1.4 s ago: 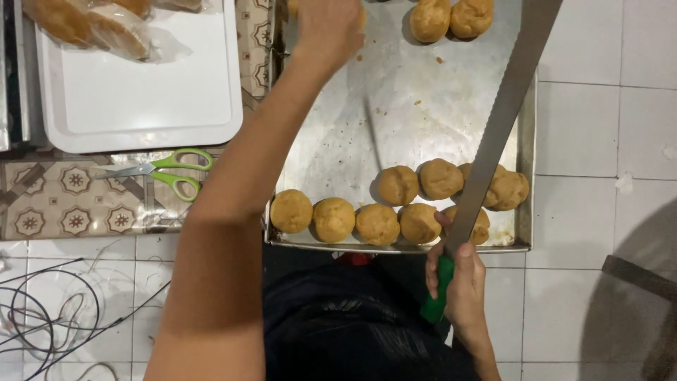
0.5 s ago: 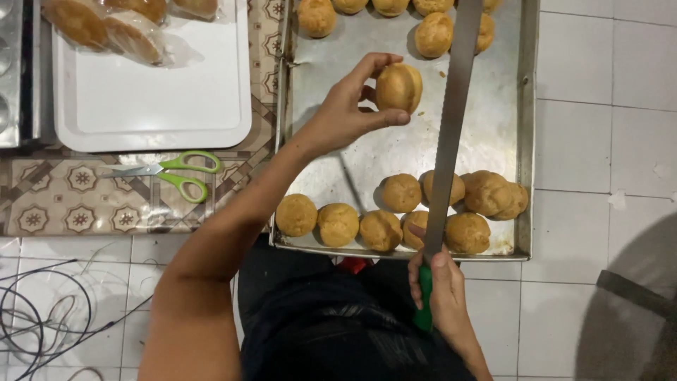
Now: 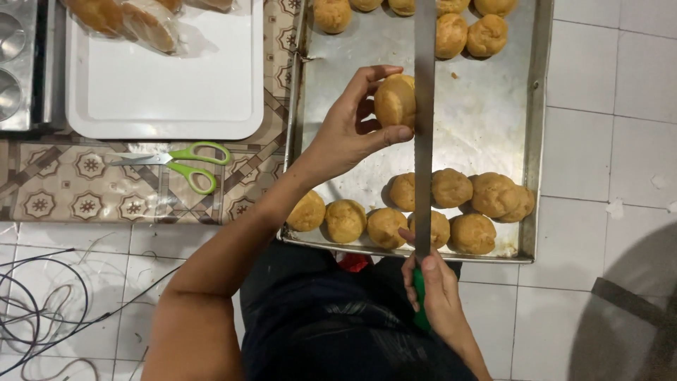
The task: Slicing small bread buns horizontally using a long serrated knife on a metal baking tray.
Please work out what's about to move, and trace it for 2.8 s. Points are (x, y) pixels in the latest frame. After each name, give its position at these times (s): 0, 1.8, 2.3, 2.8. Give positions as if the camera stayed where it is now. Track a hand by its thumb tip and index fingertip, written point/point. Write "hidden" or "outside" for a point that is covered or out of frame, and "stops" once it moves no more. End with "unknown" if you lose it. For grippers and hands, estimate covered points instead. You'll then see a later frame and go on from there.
long serrated knife with green handle: (424, 148) (488, 161) (474, 158) (402, 164)
small golden bun: (399, 103) (379, 187) stops
small golden bun: (331, 14) hidden (381, 39) (373, 114)
right hand: (427, 256)/(401, 230) (470, 245)/(444, 218) (460, 245)/(433, 220) (419, 258)/(393, 232)

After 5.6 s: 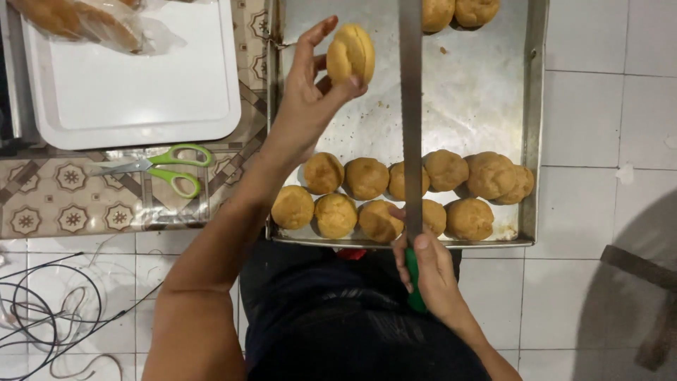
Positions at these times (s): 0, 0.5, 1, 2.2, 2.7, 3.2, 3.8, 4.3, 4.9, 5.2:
long serrated knife with green handle: (413, 143) (384, 154) (380, 161) (471, 153) (498, 128) (482, 136) (384, 164) (378, 163) (366, 162) (389, 165)
small golden bun: (350, 57) (344, 97) (357, 106) (318, 134) (293, 134) stops
small golden bun: hidden hidden hidden hidden hidden hidden (338, 108) (328, 117) (332, 125) (333, 114)
left hand: (359, 81)/(336, 22) (359, 121)/(341, 60) (366, 130)/(349, 75) (350, 132)/(313, 95) unknown
right hand: (420, 234)/(393, 209) (409, 250)/(381, 223) (404, 245)/(381, 221) (461, 235)/(434, 208) (476, 225)/(446, 201) (467, 223)/(440, 198) (413, 257)/(388, 231) (414, 260)/(390, 234) (404, 252)/(386, 225) (412, 251)/(391, 223)

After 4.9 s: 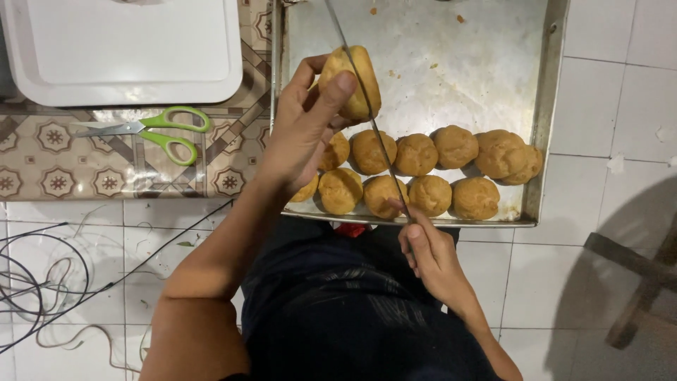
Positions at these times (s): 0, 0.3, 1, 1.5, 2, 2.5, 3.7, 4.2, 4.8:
long serrated knife with green handle: (377, 132) (402, 135) (476, 126) (526, 122) (495, 124) (423, 127) (475, 135) (511, 132) (570, 115)
small golden bun: (351, 84) (351, 71) (367, 109) stops
small golden bun: outside outside outside outside (454, 7) (391, 44) (391, 57) (400, 111) (395, 114)
left hand: (351, 80)/(347, 63) (374, 93)/(342, 48) (403, 77)/(371, 52) outside (464, 28)/outside (404, 71)/(385, 13) (410, 88)/(385, 27) (429, 111)/(410, 79) outside
right hand: (413, 226)/(394, 199) (422, 225)/(399, 198) (462, 210)/(438, 184) (496, 209)/(466, 185) (478, 210)/(448, 182) (433, 224)/(407, 199) (464, 210)/(435, 182) (489, 212)/(458, 183) (522, 207)/(490, 179)

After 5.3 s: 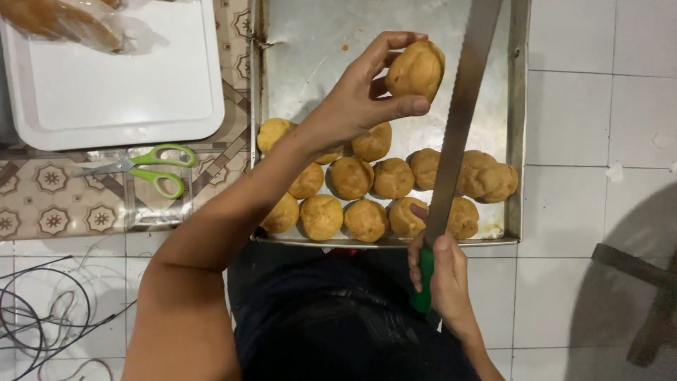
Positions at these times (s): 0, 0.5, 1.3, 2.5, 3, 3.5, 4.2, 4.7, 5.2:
long serrated knife with green handle: (456, 143) (404, 156) (397, 158) (516, 141) (507, 120) (513, 123) (367, 155) (350, 158) (348, 158)
small golden bun: (416, 72) (362, 94) (372, 129) (412, 135) stops
small golden bun: hidden hidden hidden hidden hidden hidden (303, 94) (283, 99) (292, 102)
left hand: (428, 103)/(424, 44) (384, 128)/(365, 62) (385, 156)/(366, 107) unknown
right hand: (442, 236)/(415, 208) (411, 254)/(387, 225) (403, 244)/(382, 216) (488, 224)/(457, 198) (480, 210)/(451, 187) (479, 218)/(449, 194) (389, 254)/(365, 230) (380, 260)/(358, 236) (375, 250)/(359, 223)

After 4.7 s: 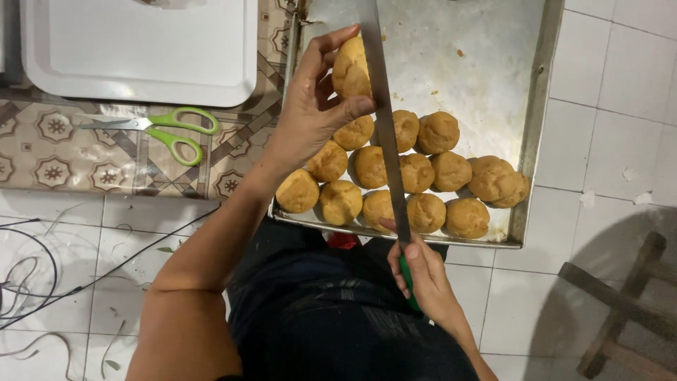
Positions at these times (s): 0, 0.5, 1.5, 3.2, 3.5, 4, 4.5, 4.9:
long serrated knife with green handle: (388, 143) (387, 143) (399, 145) (511, 130) (479, 133) (426, 141) (414, 145) (405, 146)
small golden bun: (354, 69) (363, 73) (351, 72) (365, 151) stops
small golden bun: hidden hidden hidden outside (431, 42) (399, 67) (385, 72) (395, 83)
left hand: (374, 103)/(356, 34) (380, 105)/(353, 32) (369, 103)/(341, 51) (424, 6)/outside (440, 66)/(435, 9) (408, 94)/(395, 33) (392, 96)/(382, 40) (400, 108)/(390, 57)
right hand: (410, 245)/(383, 221) (407, 234)/(386, 209) (411, 236)/(387, 208) (484, 211)/(454, 187) (461, 218)/(432, 194) (429, 237)/(399, 209) (426, 242)/(397, 216) (420, 223)/(396, 197)

